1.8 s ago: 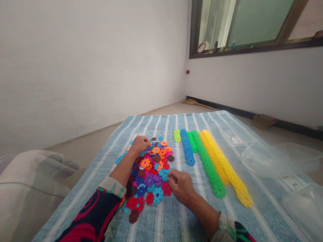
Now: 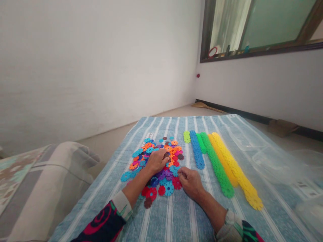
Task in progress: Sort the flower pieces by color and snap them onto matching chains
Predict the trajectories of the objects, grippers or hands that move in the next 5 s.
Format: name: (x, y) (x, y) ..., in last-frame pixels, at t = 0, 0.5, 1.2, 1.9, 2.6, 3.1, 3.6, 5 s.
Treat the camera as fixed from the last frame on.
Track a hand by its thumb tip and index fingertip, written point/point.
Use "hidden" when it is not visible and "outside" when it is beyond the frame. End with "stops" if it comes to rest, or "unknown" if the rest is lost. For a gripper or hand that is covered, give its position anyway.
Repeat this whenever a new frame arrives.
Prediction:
left hand: (168, 158)/(168, 157) (158, 156)/(159, 158) (164, 151)/(167, 149) (173, 155)/(170, 152) (163, 150)/(163, 150) (149, 143)/(146, 144) (149, 144)/(147, 145) (196, 159)/(197, 160)

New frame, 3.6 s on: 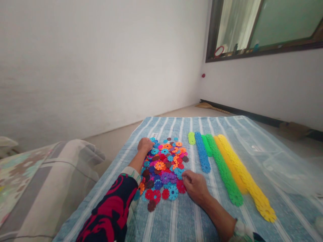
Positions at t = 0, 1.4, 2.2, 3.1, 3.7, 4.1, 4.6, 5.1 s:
blue flower piece: hidden hidden hidden (156, 145) (200, 162) (206, 166) (206, 170) (206, 170)
left hand: (154, 144)/(152, 145) (202, 161)/(203, 163) (182, 151)/(182, 152) (156, 145)/(154, 145) (196, 160)/(197, 160) (204, 162)/(205, 163) (177, 153)/(177, 155) (176, 173)/(177, 166)

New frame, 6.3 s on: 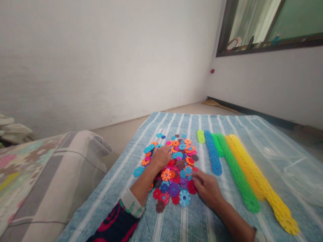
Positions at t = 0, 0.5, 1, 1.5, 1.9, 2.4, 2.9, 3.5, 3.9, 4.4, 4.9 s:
pile of mixed-color flower pieces: (170, 169) (171, 169) (172, 168) (172, 168) (173, 167) (172, 167) (172, 167) (172, 168) (168, 170) (154, 174) (157, 172)
left hand: (171, 151)/(171, 152) (180, 157)/(182, 155) (183, 156)/(184, 152) (184, 158)/(183, 154) (189, 160)/(186, 157) (191, 159)/(188, 151) (172, 144)/(172, 145) (170, 146)/(170, 143) (149, 149)/(149, 147) (145, 149)/(147, 146) (145, 149)/(148, 146)
right hand: (195, 178)/(191, 180) (195, 178)/(191, 179) (195, 177)/(190, 179) (195, 178)/(190, 179) (195, 177)/(191, 179) (195, 177)/(190, 179) (195, 177)/(190, 179) (195, 177)/(191, 179) (196, 177)/(192, 176) (175, 186)/(171, 180) (175, 162)/(173, 160)

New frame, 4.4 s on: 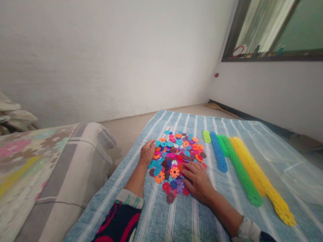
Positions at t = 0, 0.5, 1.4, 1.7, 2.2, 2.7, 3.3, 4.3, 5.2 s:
right hand: (184, 178)/(181, 172) (183, 158)/(181, 155) (172, 176)/(170, 172) (184, 161)/(185, 162) (185, 157)/(186, 157) (182, 160)/(181, 160) (173, 157)/(175, 156) (164, 168)/(163, 162) (171, 180)/(169, 169)

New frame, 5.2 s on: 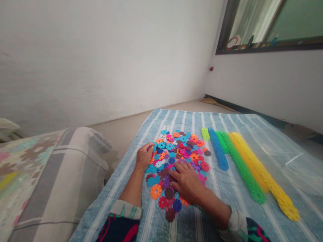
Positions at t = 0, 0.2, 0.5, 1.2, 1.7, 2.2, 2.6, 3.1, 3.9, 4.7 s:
right hand: (171, 184)/(169, 172) (170, 193)/(168, 185) (170, 198)/(167, 190) (190, 173)/(191, 173) (196, 167)/(195, 168) (201, 168)/(200, 169) (196, 172)/(194, 170) (199, 173)/(198, 173) (196, 200)/(197, 191) (199, 199)/(199, 191)

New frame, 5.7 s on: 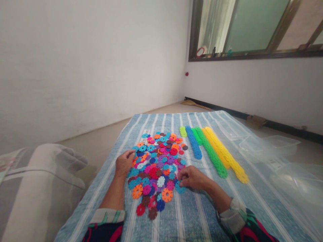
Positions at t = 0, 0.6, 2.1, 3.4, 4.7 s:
light blue flower piece: (180, 187) (180, 186) (201, 153) (197, 155) (197, 155)
left hand: (134, 154)/(136, 151) (134, 154)/(135, 151) (134, 153)/(135, 151) (133, 154)/(135, 152) (183, 136)/(184, 127)
right hand: (182, 187)/(180, 184) (182, 185)/(181, 184) (202, 153)/(199, 153) (183, 167)/(181, 170) (184, 170)/(181, 171)

